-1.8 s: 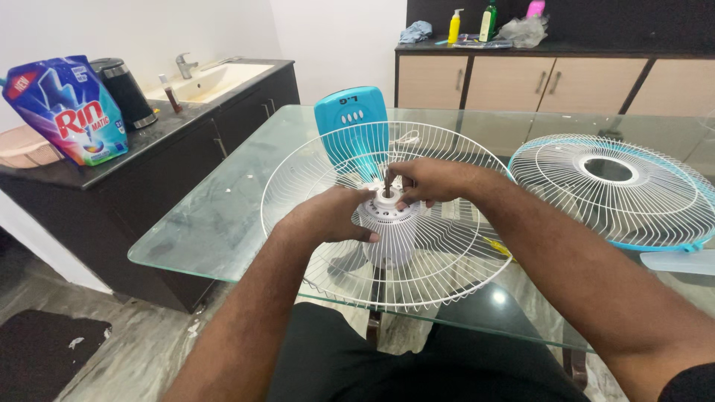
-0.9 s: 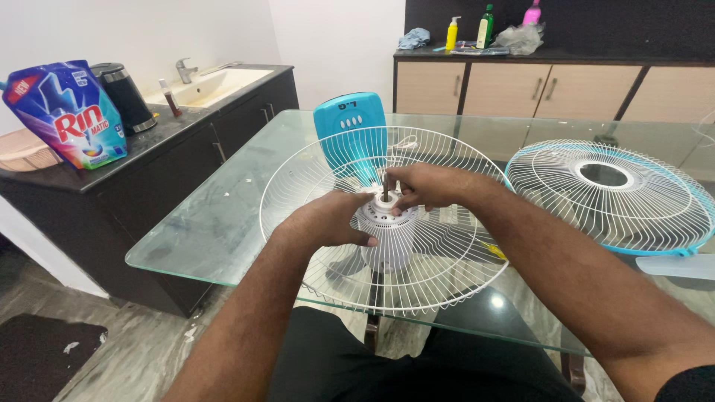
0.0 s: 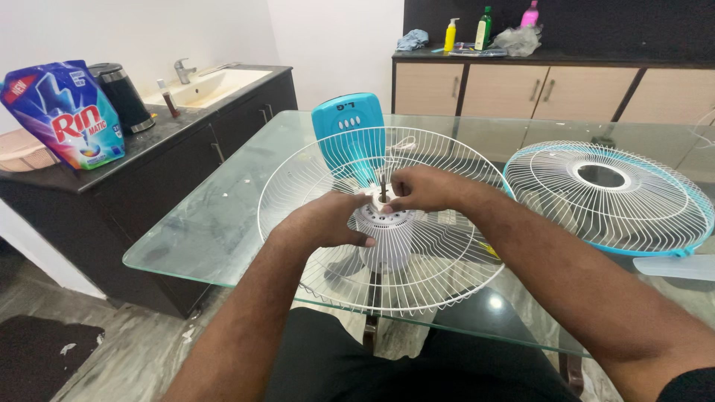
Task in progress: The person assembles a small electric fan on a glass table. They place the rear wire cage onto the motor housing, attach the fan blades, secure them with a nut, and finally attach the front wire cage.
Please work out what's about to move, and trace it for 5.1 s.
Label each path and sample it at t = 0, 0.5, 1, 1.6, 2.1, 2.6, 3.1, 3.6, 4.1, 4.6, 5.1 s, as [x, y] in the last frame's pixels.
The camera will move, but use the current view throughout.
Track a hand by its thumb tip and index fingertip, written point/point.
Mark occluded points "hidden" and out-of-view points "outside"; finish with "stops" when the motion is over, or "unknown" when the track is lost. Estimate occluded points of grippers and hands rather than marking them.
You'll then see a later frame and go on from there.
right hand: [384, 211]/[403, 200] [380, 214]/[383, 194] [378, 213]/[405, 200] [380, 209]/[387, 185] [384, 208]/[378, 189] [377, 211]/[386, 190] [378, 212]/[384, 193] [371, 208]/[386, 189] [399, 209]/[383, 191] stops

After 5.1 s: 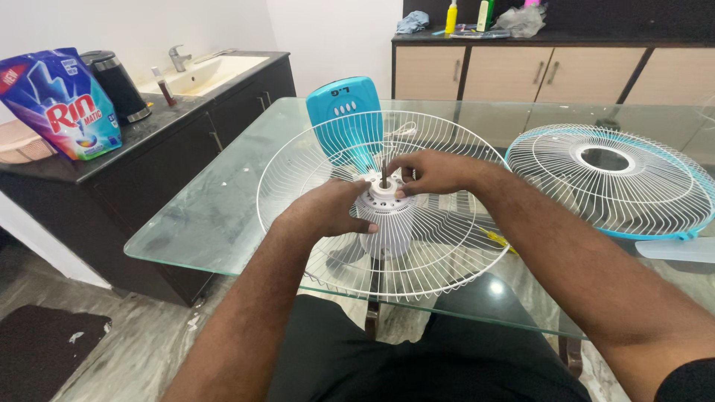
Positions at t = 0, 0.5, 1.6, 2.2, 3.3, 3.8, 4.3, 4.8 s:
right hand: [397, 199]/[388, 177] [398, 199]/[392, 177] [392, 196]/[392, 175] [387, 198]/[398, 177] [378, 201]/[402, 181] [378, 196]/[367, 172] [376, 201]/[372, 178] [370, 197]/[380, 175]

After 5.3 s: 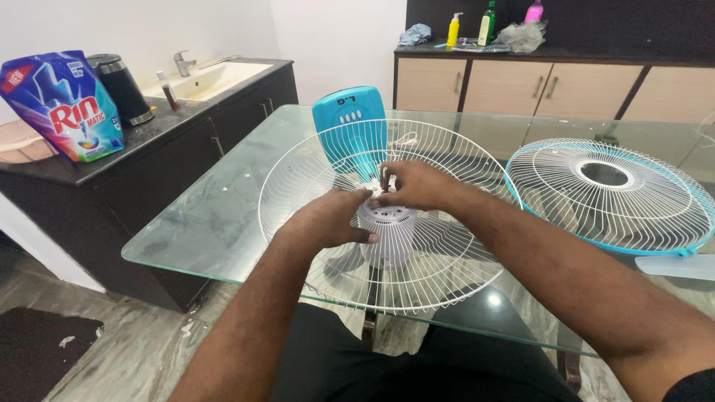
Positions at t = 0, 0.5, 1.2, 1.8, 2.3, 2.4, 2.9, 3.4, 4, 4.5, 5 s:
right hand: [371, 206]/[381, 178] [398, 209]/[387, 189] [393, 209]/[388, 190] [399, 208]/[392, 188] [397, 204]/[394, 186] [398, 205]/[393, 185] [395, 206]/[399, 189] [386, 209]/[406, 193] [378, 205]/[399, 188] [375, 210]/[388, 190] [381, 215]/[381, 190]

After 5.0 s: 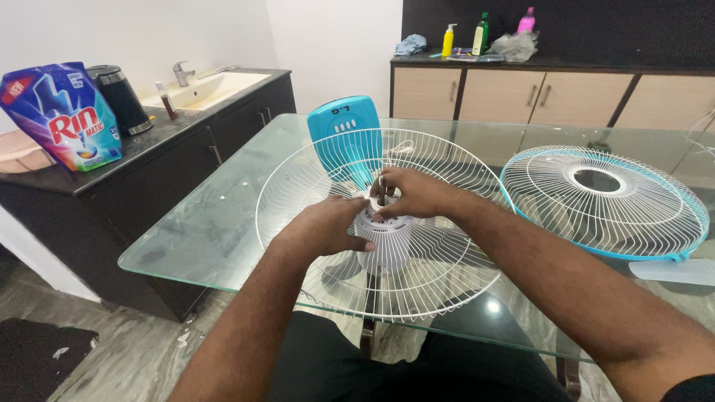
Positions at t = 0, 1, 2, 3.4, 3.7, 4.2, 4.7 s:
right hand: [376, 222]/[376, 198] [375, 217]/[403, 210] [367, 210]/[382, 193] [378, 214]/[400, 200] [377, 213]/[387, 194] [375, 216]/[388, 195] [371, 213]/[384, 197]

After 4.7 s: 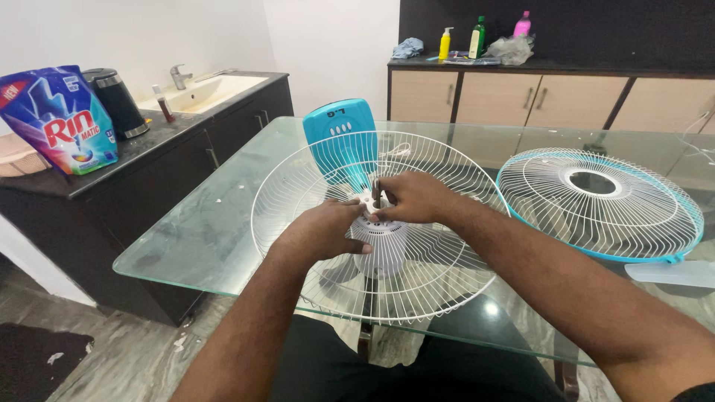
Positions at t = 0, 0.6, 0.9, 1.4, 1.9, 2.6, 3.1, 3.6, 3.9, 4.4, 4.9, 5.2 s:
translucent white three-blade fan propeller: [675, 274] [675, 274] [675, 274] [675, 274] [675, 274] [675, 274] [675, 274] [675, 274] [675, 274] [675, 274] outside outside
left hand: [368, 257]/[360, 212] [367, 256]/[362, 214] [368, 255]/[363, 215] [371, 256]/[364, 214] [370, 257]/[364, 214] [371, 259]/[374, 198] [370, 258]/[374, 206] stops
right hand: [369, 218]/[382, 202] [368, 217]/[388, 200] [367, 217]/[385, 199] [371, 209]/[373, 191] [487, 83]/[456, 107] [544, 174]/[544, 178] [532, 235]/[546, 224] [542, 235]/[562, 204] [586, 216]/[609, 204] [690, 266]/[710, 270] [701, 285]/[712, 286] [707, 274]/[713, 275]

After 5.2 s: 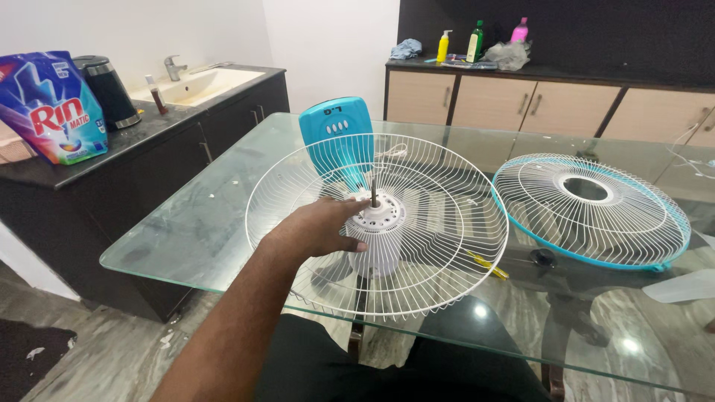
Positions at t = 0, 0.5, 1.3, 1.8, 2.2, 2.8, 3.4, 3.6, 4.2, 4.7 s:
translucent white three-blade fan propeller: [704, 284] [686, 148] [419, 158] [387, 162] [381, 163] [379, 168] [375, 169] [375, 168] [376, 172] [368, 174]
left hand: [363, 254]/[369, 202] [363, 251]/[368, 199] [362, 239]/[357, 191] [346, 190]/[318, 142] [304, 177]/[294, 147] [290, 195]/[294, 160] [291, 204]/[301, 173] [297, 204]/[306, 178] [281, 169]/[279, 155] [266, 178]/[257, 169]
right hand: [691, 279]/[697, 279] [684, 173]/[683, 166] [445, 162]/[434, 151] [419, 165]/[404, 160] [410, 165]/[398, 160] [410, 169]/[396, 162] [407, 167]/[395, 161] [406, 165]/[394, 160] [406, 168]/[392, 162] [392, 181]/[386, 170]

